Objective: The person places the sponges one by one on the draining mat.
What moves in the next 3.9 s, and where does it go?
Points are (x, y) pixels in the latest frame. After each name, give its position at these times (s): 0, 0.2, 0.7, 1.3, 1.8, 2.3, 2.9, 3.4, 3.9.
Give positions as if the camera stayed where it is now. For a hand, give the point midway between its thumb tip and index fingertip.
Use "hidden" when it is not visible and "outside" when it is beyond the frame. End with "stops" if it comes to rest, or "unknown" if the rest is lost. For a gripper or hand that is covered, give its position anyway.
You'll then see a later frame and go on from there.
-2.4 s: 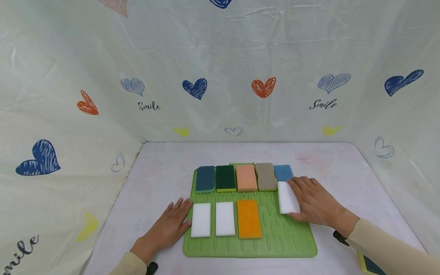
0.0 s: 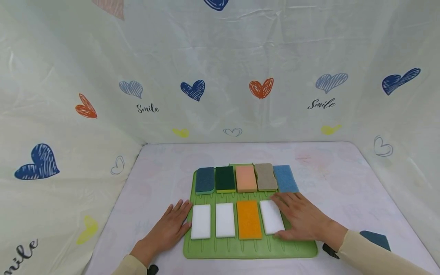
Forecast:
yellow sponge with dark teal scouring top: (375, 247) (375, 247) (375, 247) (376, 251) (386, 234) (364, 211) (335, 194) (323, 195) (301, 209)
right hand: (273, 216) (286, 211) (333, 235) (360, 251) (379, 239) (358, 218) (334, 197) (318, 199) (297, 213)

